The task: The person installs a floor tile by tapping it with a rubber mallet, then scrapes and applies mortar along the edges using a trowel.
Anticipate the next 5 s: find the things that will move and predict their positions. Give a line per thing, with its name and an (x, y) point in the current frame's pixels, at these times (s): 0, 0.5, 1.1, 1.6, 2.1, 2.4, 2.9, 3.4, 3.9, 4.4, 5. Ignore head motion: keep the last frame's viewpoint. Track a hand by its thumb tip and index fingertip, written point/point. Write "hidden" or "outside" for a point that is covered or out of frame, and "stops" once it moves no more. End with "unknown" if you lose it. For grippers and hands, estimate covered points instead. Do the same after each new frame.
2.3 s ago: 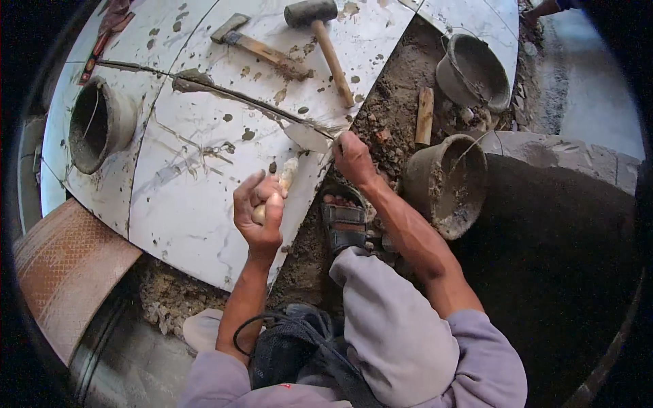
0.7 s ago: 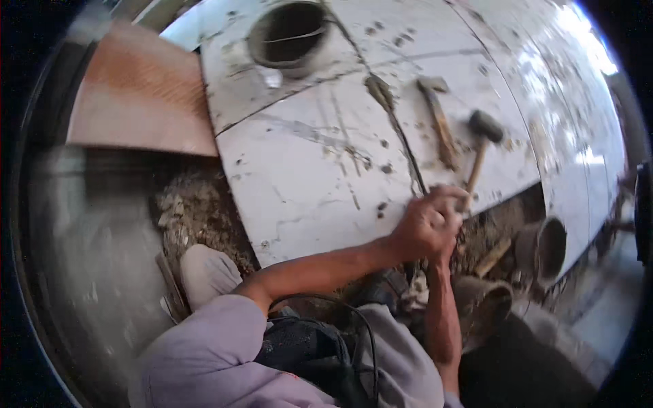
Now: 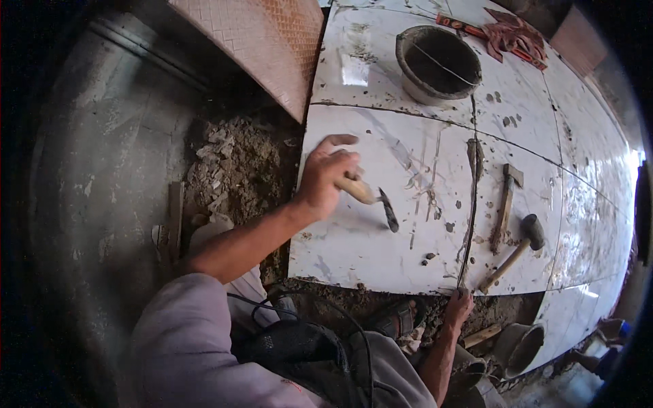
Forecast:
wooden-handled trowel: (371, 198) (325, 195) (319, 195) (345, 207) (354, 209) (388, 235) (435, 230) (350, 101) (352, 97) (405, 97) (478, 122)
left hand: (355, 157)/(358, 143) (259, 147)/(270, 134) (254, 143)/(272, 128) (274, 138)/(275, 145) (322, 163)/(329, 147) (386, 280)/(396, 264) (386, 307)/(405, 290) (348, 291)/(360, 270) (364, 289)/(374, 271) (349, 282)/(359, 262) (345, 278)/(360, 258)
right hand: (462, 292)/(466, 289) (460, 290)/(461, 293) (468, 301)/(466, 300) (450, 290)/(459, 284) (454, 299)/(460, 293) (439, 286)/(407, 277) (412, 274)/(421, 255) (358, 123)/(364, 118) (362, 105)/(369, 110) (399, 112)/(402, 111) (488, 134)/(492, 135)

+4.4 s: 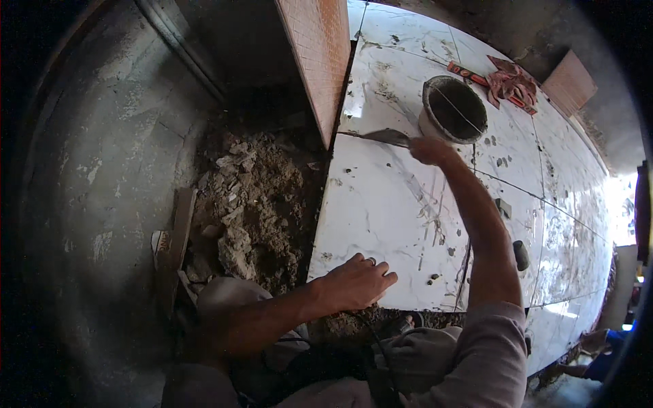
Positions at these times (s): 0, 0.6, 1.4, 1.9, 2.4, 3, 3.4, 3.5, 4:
wooden-handled trowel: (405, 142) (462, 165) (460, 162) (473, 235) (467, 220) (435, 234) (458, 292) (468, 312) outside
left hand: (368, 295)/(377, 277) (363, 292)/(376, 275) (358, 293)/(370, 275) (351, 297)/(360, 279) (353, 298)/(362, 278) (354, 301)/(363, 281) (357, 294)/(366, 276) (358, 286)/(369, 269) (369, 276)/(378, 266)
right hand: (399, 154)/(400, 153) (470, 175)/(472, 175) (473, 174)/(477, 175) (468, 240)/(465, 244) (460, 228)/(458, 231) (441, 245)/(433, 244) (455, 312)/(449, 301) (465, 331)/(462, 319) outside

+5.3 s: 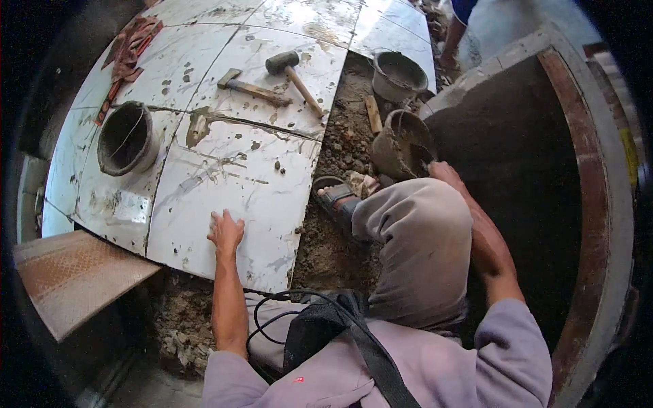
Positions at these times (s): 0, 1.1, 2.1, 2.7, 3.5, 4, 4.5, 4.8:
wooden-handled trowel: (425, 163) (412, 136) (442, 160) (423, 163) (425, 145) (432, 162) (407, 118) (424, 135)
left hand: (243, 222)/(225, 211) (254, 261)/(221, 238) (248, 263)/(220, 236) (247, 262)/(219, 235) (251, 260)/(223, 233) stops
right hand: (432, 178)/(433, 177) (427, 142)/(426, 140) (450, 163)/(456, 168) (434, 181)/(434, 179) (430, 147)/(432, 147) (444, 171)/(443, 169) (414, 120)/(414, 121) (427, 135)/(427, 134)

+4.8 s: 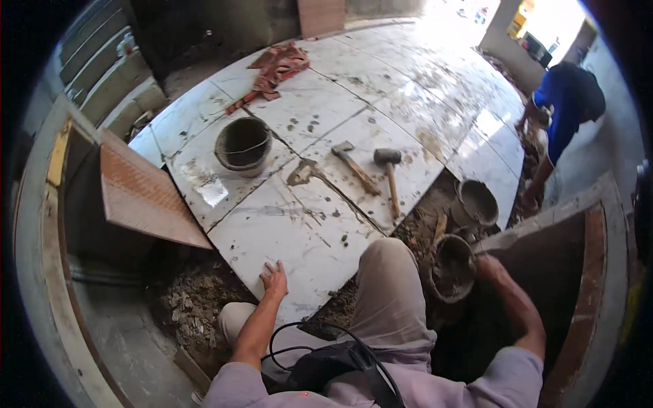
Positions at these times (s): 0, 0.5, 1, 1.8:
wooden-handled trowel: (469, 264) (459, 264) (473, 277) (454, 272)
right hand: (471, 266)/(473, 265) (472, 272)/(465, 264) (485, 289)/(482, 278) (470, 276)/(467, 270)

